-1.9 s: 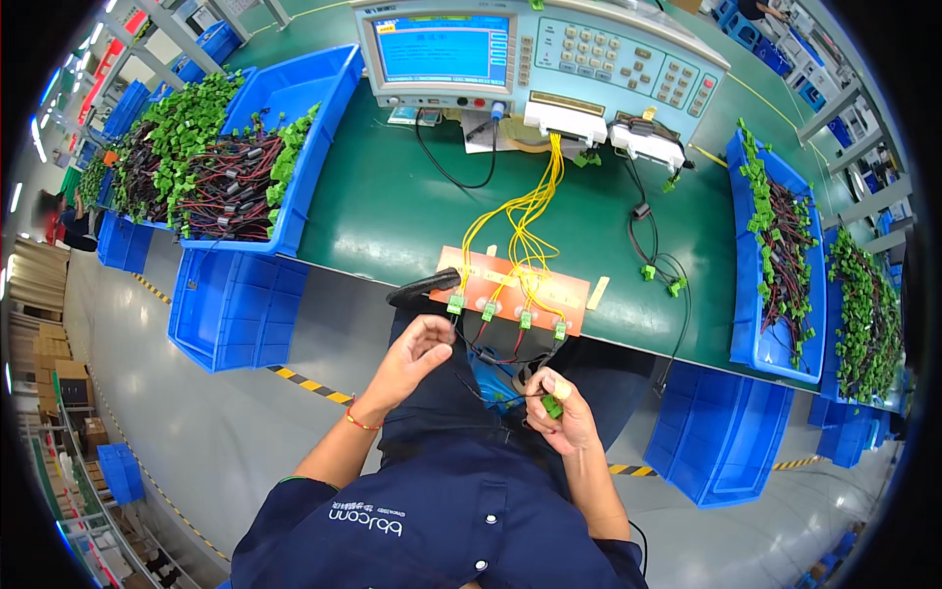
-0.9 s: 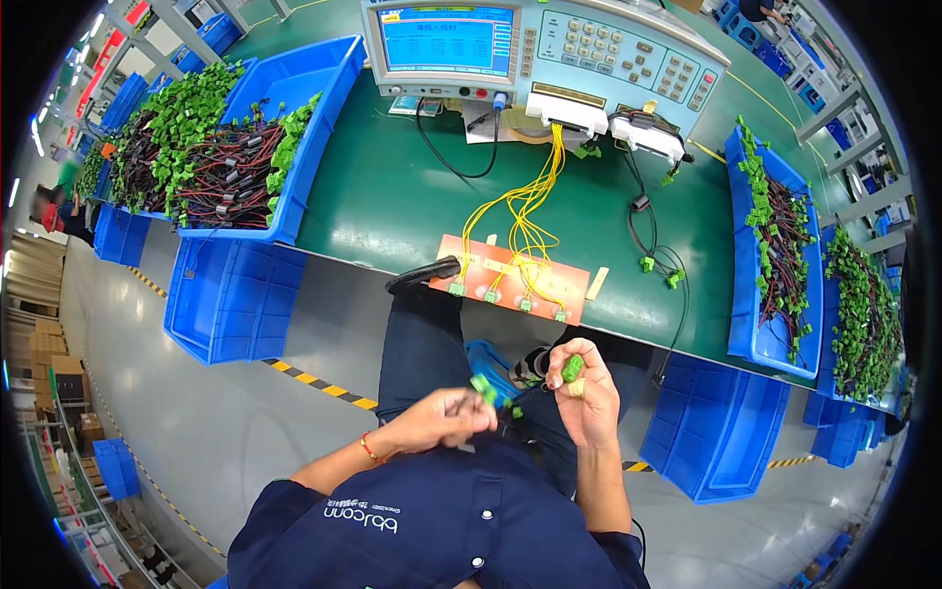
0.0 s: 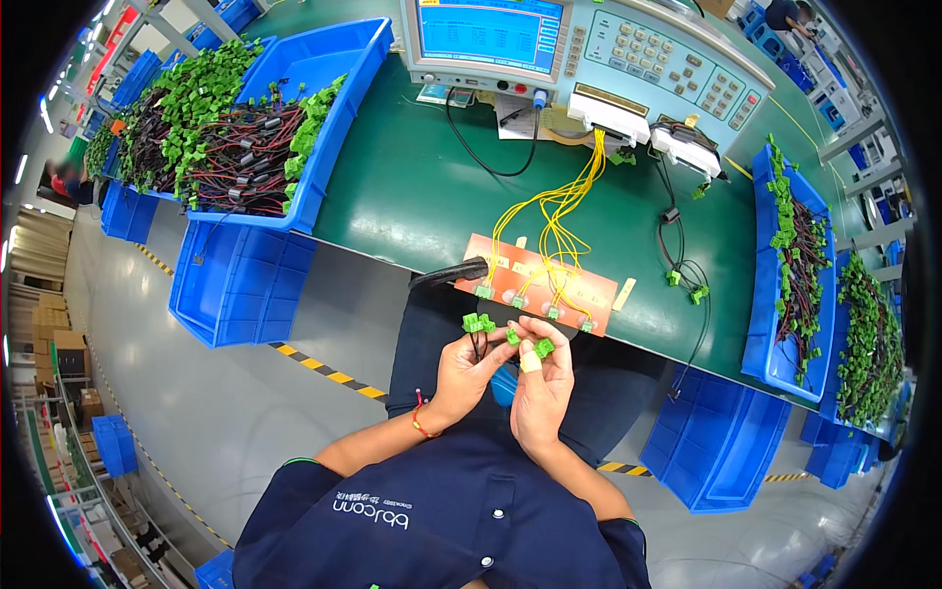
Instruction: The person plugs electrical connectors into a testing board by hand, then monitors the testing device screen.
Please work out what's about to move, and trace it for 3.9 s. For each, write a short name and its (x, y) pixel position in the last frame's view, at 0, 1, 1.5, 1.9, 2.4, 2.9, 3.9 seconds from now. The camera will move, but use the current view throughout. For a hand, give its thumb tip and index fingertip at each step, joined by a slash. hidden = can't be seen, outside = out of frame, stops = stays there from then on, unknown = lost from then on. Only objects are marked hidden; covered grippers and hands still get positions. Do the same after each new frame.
wire harness with green connectors: (478, 330) (476, 305) (453, 328) (449, 304) (474, 335) (462, 371) (506, 357)
wire harness with green connectors: (530, 346) (522, 348) (492, 340) (485, 339) (496, 345) (498, 372) (529, 358)
left hand: (510, 344)/(516, 333) (506, 318)/(522, 324) (479, 332)/(490, 321) (479, 308)/(491, 312) (497, 355)/(508, 344) (491, 394)/(497, 394) (522, 361)/(540, 356)
right hand: (528, 346)/(536, 324) (529, 367)/(513, 356) (492, 373)/(487, 346) (488, 393)/(480, 384) (523, 348)/(492, 349) (550, 355)/(532, 346) (538, 367)/(529, 367)

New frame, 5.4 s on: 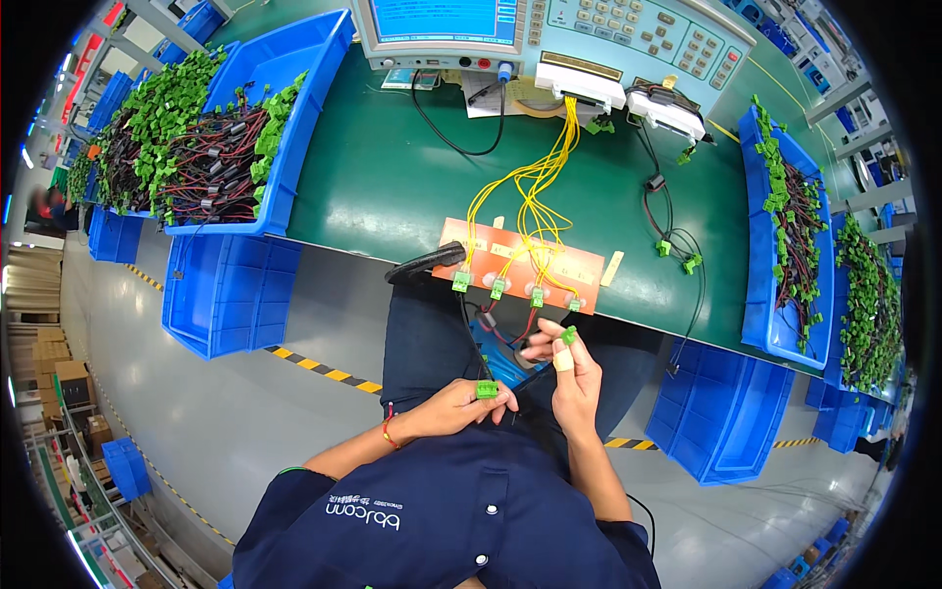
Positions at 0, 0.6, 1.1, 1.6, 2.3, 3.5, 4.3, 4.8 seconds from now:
wire harness with green connectors: (487, 390) (484, 401) (483, 400) (478, 365) (447, 298) (90, 158) hidden hidden
wire harness with green connectors: (496, 330) (497, 353) (498, 343) (495, 343) (509, 353) (91, 192) hidden hidden
wire harness with green connectors: hidden hidden hidden hidden hidden hidden (864, 345) (849, 382)
left hand: (506, 394)/(512, 409) (509, 412)/(515, 430) (509, 414)/(519, 434) (499, 370)/(518, 383) (465, 294)/(495, 303) (117, 136)/(128, 110) (270, 113)/(266, 95) (307, 171)/(309, 128)
right hand: (559, 341)/(546, 322) (568, 327)/(548, 337) (572, 321)/(550, 321) (591, 385)/(559, 378) (579, 359)/(571, 344) (787, 229)/(796, 209) (885, 355)/(881, 336) (869, 341)/(854, 320)

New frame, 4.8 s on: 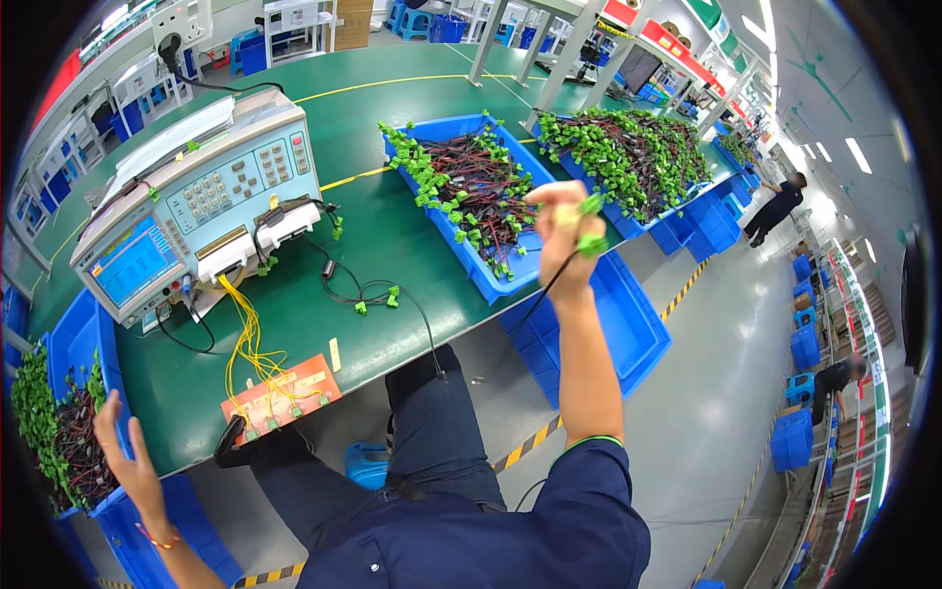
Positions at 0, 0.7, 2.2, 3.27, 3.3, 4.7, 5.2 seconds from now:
wire harness with green connectors: (577, 243) (646, 286) (300, 464) (303, 453) (304, 454) (314, 478) (313, 471)
left hand: (131, 423)/(115, 395) (296, 462)/(296, 445) (261, 465)/(285, 469) (292, 449)/(293, 441) (301, 452)/(300, 442) (297, 476)/(287, 463) (295, 477)/(284, 463)
right hand: (559, 199)/(533, 203) (719, 303)/(678, 271) (297, 443)/(295, 449) (340, 452)/(331, 464) (338, 451)/(329, 464) (321, 426)/(314, 439) (317, 430)/(307, 435)

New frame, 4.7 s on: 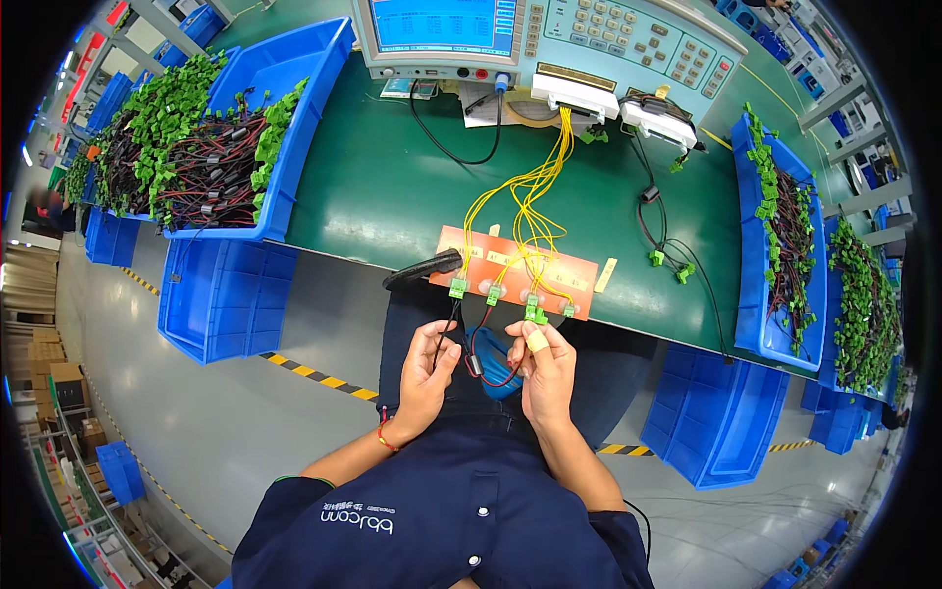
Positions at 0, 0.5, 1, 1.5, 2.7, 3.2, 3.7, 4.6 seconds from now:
wire harness with green connectors: (475, 364) (476, 354) (484, 355) (488, 357) (490, 351) (491, 358) (501, 376) (463, 369)
left hand: (457, 348)/(454, 326) (450, 344)/(448, 322) (482, 370)/(486, 347) (495, 402)/(503, 413) (490, 385)/(509, 404) (449, 310)/(465, 303) (487, 313)/(504, 331) (490, 366)/(512, 393)
right hand: (531, 326)/(511, 330) (522, 325)/(502, 319) (548, 364)/(535, 347) (557, 339)/(538, 339) (561, 368)/(528, 385) (556, 398)/(527, 408) (568, 361)/(556, 340) (787, 257)/(788, 241)

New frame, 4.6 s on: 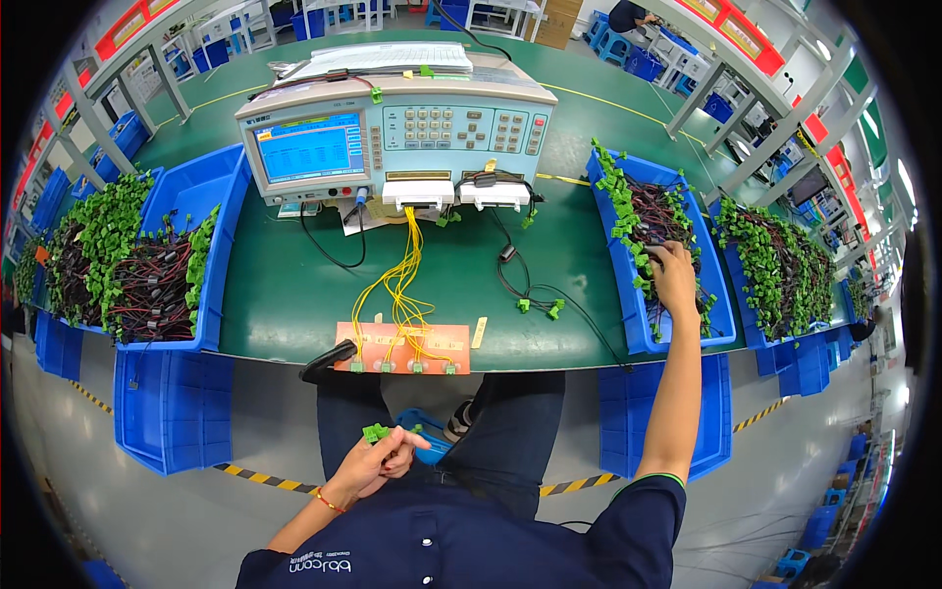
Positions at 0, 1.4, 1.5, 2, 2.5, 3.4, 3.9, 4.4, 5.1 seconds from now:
wire harness with green connectors: (378, 436) (364, 419) (356, 418) (346, 399) (347, 391) (439, 461) (400, 452) (379, 452) (407, 455)
wire harness with green connectors: (655, 259) (390, 427) (385, 424) (381, 413) (386, 418) (394, 431) (395, 422) stops
left hand: (400, 429)/(426, 448) (378, 404)/(369, 413) (370, 408)/(362, 411) (367, 395)/(377, 415) (365, 387)/(369, 410) (446, 454)/(456, 436) (422, 438)/(429, 430) (398, 433)/(412, 426) (423, 441)/(428, 425)
right hand: (662, 256)/(659, 242) (404, 396)/(392, 418) (395, 392)/(387, 414) (395, 380)/(394, 404) (397, 428)/(393, 417) (464, 449)/(460, 437) (451, 403)/(431, 399) (427, 387)/(410, 404) (426, 424)/(437, 413)

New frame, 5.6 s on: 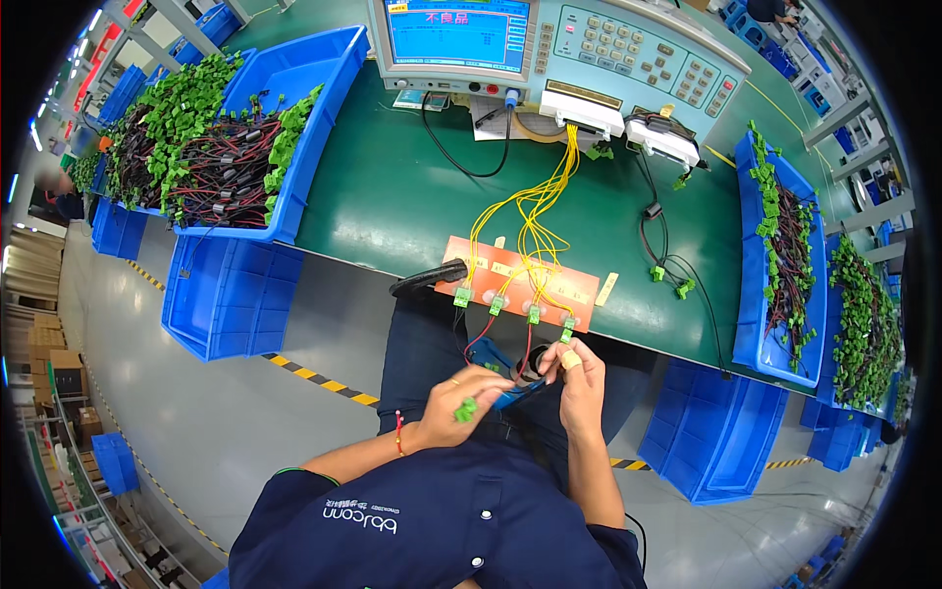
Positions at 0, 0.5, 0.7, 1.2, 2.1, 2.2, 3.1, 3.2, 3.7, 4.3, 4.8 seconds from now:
wire harness with green connectors: (465, 411) (463, 384) (468, 379) (415, 349) (430, 325) (435, 328) (169, 354) (107, 356) (253, 157) hidden hidden
wire harness with green connectors: (495, 367) (485, 356) (490, 361) (498, 361) (495, 370) (495, 375) (245, 338) (175, 316) (239, 158) hidden hidden
wire harness with green connectors: hidden hidden hidden hidden hidden hidden (783, 260) (782, 255) (841, 307) (852, 366) (891, 413)
left hand: (498, 391)/(505, 379) (491, 381)/(500, 386) (499, 381)/(511, 395) (439, 334)/(457, 343) (444, 304)/(487, 320) (458, 307)/(494, 322) (153, 381)/(204, 351) (95, 367)/(135, 327) (308, 168)/(282, 127) (270, 207)/(257, 151) (274, 192)/(282, 163)
right hand: (561, 346)/(548, 360) (551, 354)/(538, 342) (510, 414)/(504, 379) (551, 411)/(534, 414) (535, 349)/(508, 359) (535, 358)/(513, 369) (776, 264)/(783, 247) (777, 257)/(782, 245) (857, 303)/(853, 293) (874, 352)/(866, 353) unknown

